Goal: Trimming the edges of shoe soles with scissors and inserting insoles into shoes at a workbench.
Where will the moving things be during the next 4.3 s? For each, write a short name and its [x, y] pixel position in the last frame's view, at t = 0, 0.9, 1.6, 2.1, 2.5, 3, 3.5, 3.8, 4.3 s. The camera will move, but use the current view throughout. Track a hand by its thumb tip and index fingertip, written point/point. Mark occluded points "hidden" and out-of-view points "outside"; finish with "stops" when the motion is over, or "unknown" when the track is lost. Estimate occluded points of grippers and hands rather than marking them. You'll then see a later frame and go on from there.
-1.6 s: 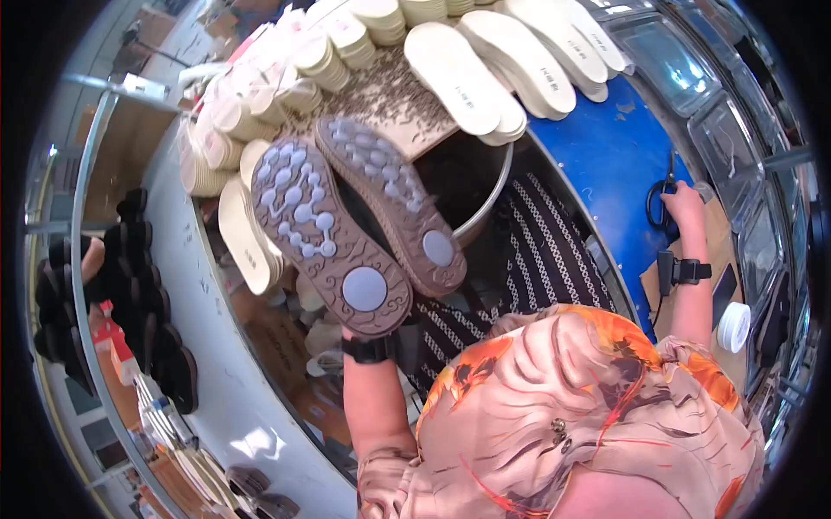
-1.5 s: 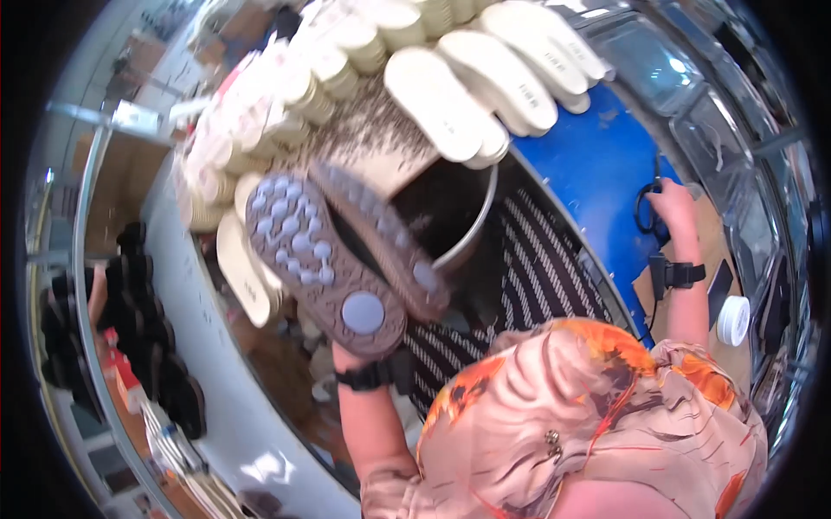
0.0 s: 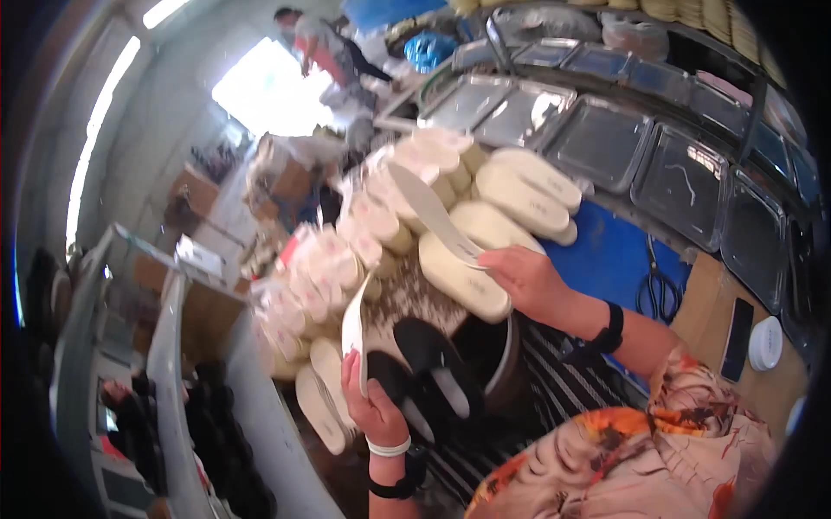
black slip-on shoe: [400, 393] [400, 393] [404, 384] [401, 377] [403, 367] [404, 362] [384, 383] [272, 413] hidden
black slip-on shoe: [438, 367] [438, 367] [435, 364] [430, 356] [438, 345] [440, 336] [423, 374] [289, 388] hidden
cream insole with green logo: [355, 331] [402, 392] [430, 421] [437, 415] hidden hidden hidden hidden hidden
cream insole with green logo: [438, 218] [426, 358] [474, 391] [471, 390] [471, 378] hidden hidden hidden hidden
left hand: [371, 375]/[364, 351] [425, 410]/[400, 400] [433, 403]/[426, 411] [429, 400]/[427, 398] [417, 380]/[414, 378] [418, 395]/[414, 389] [411, 387]/[407, 390] [281, 400]/[284, 395] [217, 327]/[219, 319]
right hand: [499, 269]/[491, 260] [471, 377]/[469, 358] [466, 402]/[470, 393] [466, 389]/[470, 384] [455, 365]/[459, 363] [474, 374]/[463, 366] [472, 350]/[469, 340] [506, 340]/[505, 334] [481, 346]/[479, 333]

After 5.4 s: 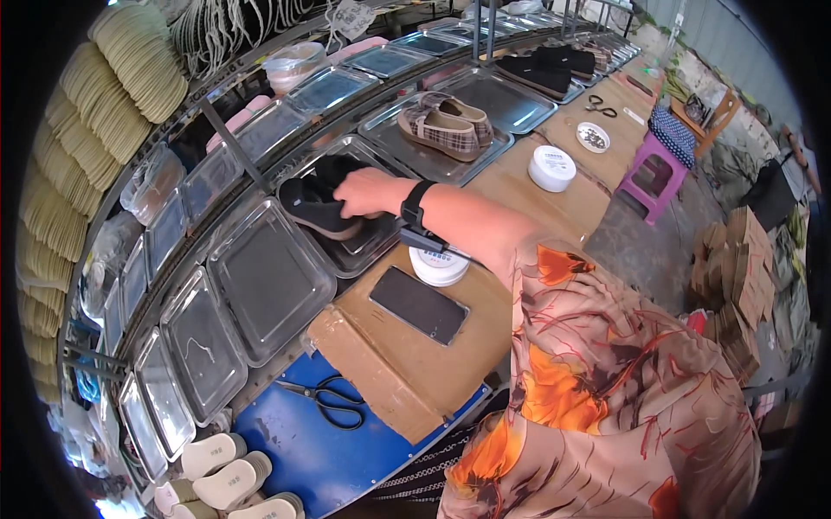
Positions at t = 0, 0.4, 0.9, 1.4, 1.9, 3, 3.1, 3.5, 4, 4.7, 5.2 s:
black slip-on shoe: [318, 209] [230, 505] outside outside outside outside outside outside outside outside outside
black slip-on shoe: [348, 174] [251, 435] outside outside outside outside outside outside outside outside outside
black-handled scissors: [325, 397] [325, 397] [328, 378] [331, 363] [324, 381] outside outside outside [330, 380] [342, 410] [342, 410]
right hand: [346, 216]/[348, 206] outside/[312, 515] outside [330, 354]/[317, 334] [312, 372]/[309, 365] outside outside outside [321, 386]/[313, 364] outside outside

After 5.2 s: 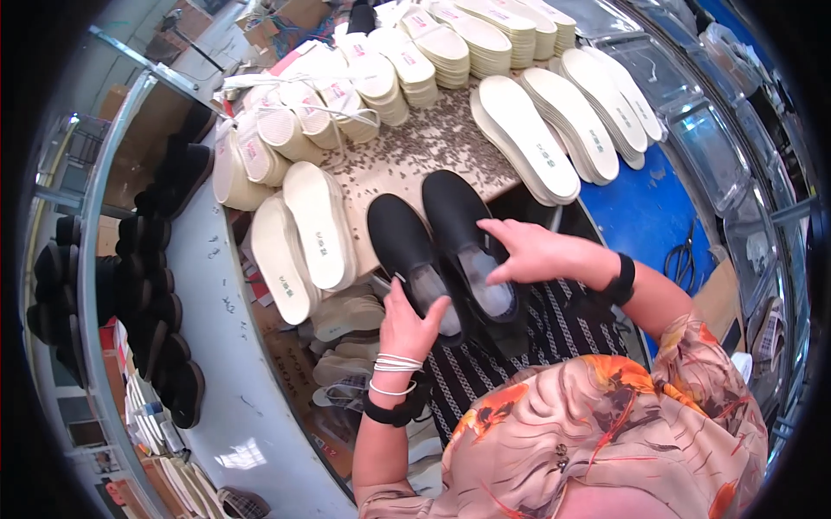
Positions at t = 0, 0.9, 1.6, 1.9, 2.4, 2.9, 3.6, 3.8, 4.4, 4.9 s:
black slip-on shoe: [413, 263] [404, 272] [404, 272] [404, 272] [157, 313] [97, 450] hidden hidden hidden [92, 416]
black slip-on shoe: [470, 244] [458, 252] [458, 252] [458, 252] [151, 178] [75, 418] hidden hidden hidden [71, 391]
plaid slip-on shoe: hidden hidden hidden hidden hidden hidden [772, 312] [769, 309] [773, 256] [412, 253]
plaid slip-on shoe: hidden hidden hidden hidden hidden hidden [768, 286] [761, 287] [751, 209] [460, 252]
left hand: [439, 301]/[392, 277] [356, 118]/[342, 94] [391, 295]/[374, 259] [498, 344]/[473, 314] [63, 331]/[81, 300] [79, 423]/[71, 426] [566, 322]/[579, 301] [592, 310]/[607, 292] [577, 255]/[566, 228] [431, 273]/[395, 265]
right hand: [492, 275]/[487, 222] [513, 78]/[500, 61] [579, 140]/[567, 119] [562, 203]/[547, 182] [552, 216]/[536, 193] [519, 246]/[509, 218] [729, 301]/[737, 284] [748, 310]/[757, 299] [728, 234]/[729, 242] [464, 315]/[453, 304]

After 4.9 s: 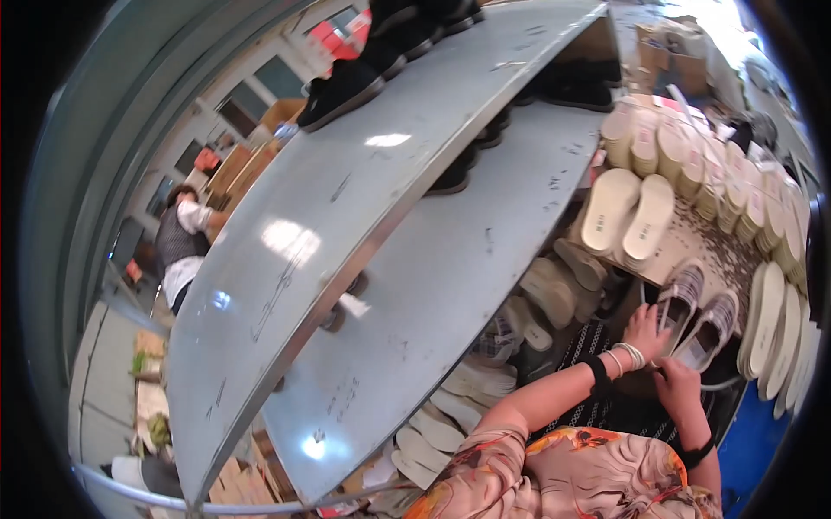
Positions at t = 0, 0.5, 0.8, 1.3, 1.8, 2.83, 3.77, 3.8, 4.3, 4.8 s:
plaid slip-on shoe: [675, 306] [686, 305] [686, 304] [691, 307] [683, 309] [659, 300] [621, 274] [622, 275] [641, 286] [658, 293]
plaid slip-on shoe: [706, 333] [720, 334] [720, 331] [723, 331] [690, 371] [650, 347] [669, 298] [669, 298] [679, 309] [692, 317]
black-handled scissors: hidden hidden hidden hidden hidden [709, 384] [707, 361] [705, 360] [701, 354] [734, 388]
left hand: [663, 332]/[652, 303] [709, 353]/[701, 331] [701, 337]/[699, 336] [704, 334]/[702, 335] [654, 344]/[658, 339] [627, 327]/[634, 321] [644, 302]/[656, 304] [644, 302]/[656, 304] [625, 297]/[644, 303] [648, 294]/[654, 294]

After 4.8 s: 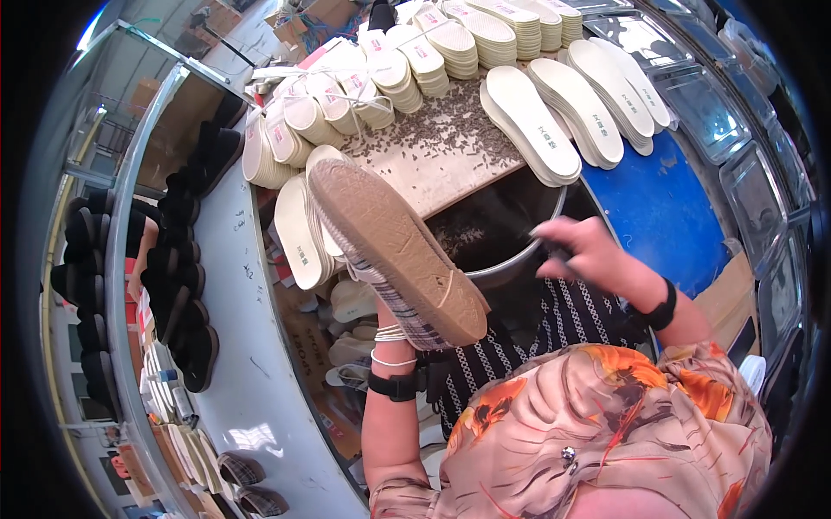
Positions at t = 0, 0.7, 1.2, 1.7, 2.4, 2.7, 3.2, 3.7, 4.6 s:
plaid slip-on shoe: [396, 253] [428, 244] [429, 237] [420, 228] stops
plaid slip-on shoe: [444, 235] [473, 218] stops
black-handled scissors: [556, 247] [700, 249] [700, 249] [700, 249] [700, 249] [700, 249] hidden hidden hidden
cream insole with pink logo: hidden hidden hidden hidden [437, 47] [437, 47] [471, 30] [466, 28] [407, 339]
left hand: [388, 266]/[399, 252] [438, 305]/[401, 265] [468, 307]/[417, 265] [472, 320]/[443, 264] [484, 298]/[473, 246] [475, 66]/[461, 62] [510, 53]/[488, 44] [487, 42]/[486, 38] [347, 257]/[372, 252]
right hand: [542, 270]/[536, 235] [695, 233]/[707, 223] [498, 256]/[510, 215] [508, 234]/[515, 205] [580, 227]/[555, 203] [596, 46]/[588, 31] [541, 18]/[535, 7] [567, 25]/[559, 10] unknown

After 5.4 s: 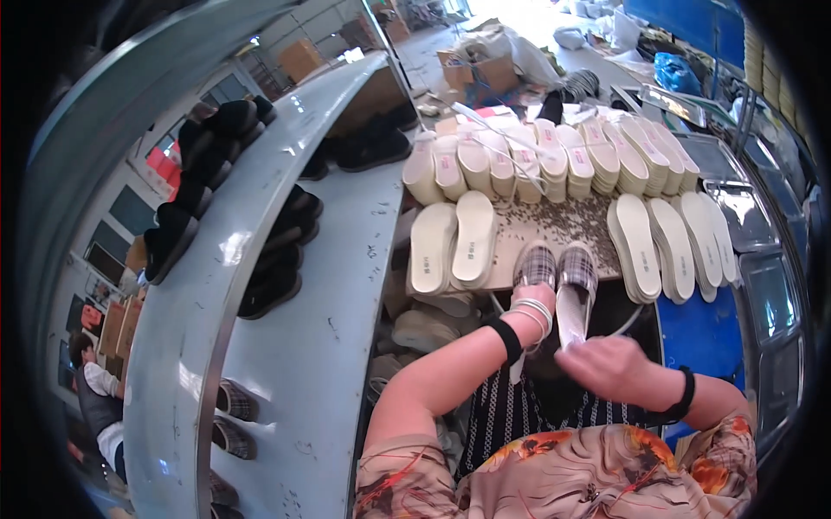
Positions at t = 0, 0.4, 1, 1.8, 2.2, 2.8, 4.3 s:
plaid slip-on shoe: [534, 275] [533, 285] [533, 277] [467, 289] [236, 338] hidden hidden
plaid slip-on shoe: [576, 288] [577, 284] [577, 275] [526, 292] [254, 346] hidden hidden
black slip-on shoe: hidden hidden hidden hidden hidden [791, 384] [532, 273]
cream insole with pink logo: [522, 344] [547, 310] hidden hidden hidden hidden hidden
cream insole with pink logo: [570, 322] [580, 297] hidden hidden hidden hidden hidden
left hand: [541, 311]/[536, 308] [545, 340]/[545, 327] [547, 335]/[550, 325] [485, 306]/[481, 298] [268, 354]/[272, 346] [261, 329]/[257, 320] [521, 294]/[497, 282]
right hand: [588, 359]/[576, 346] [586, 323]/[572, 314] [589, 338]/[582, 329] [639, 334]/[637, 321] [579, 359]/[577, 345] [678, 334]/[678, 321] [557, 311]/[561, 304]

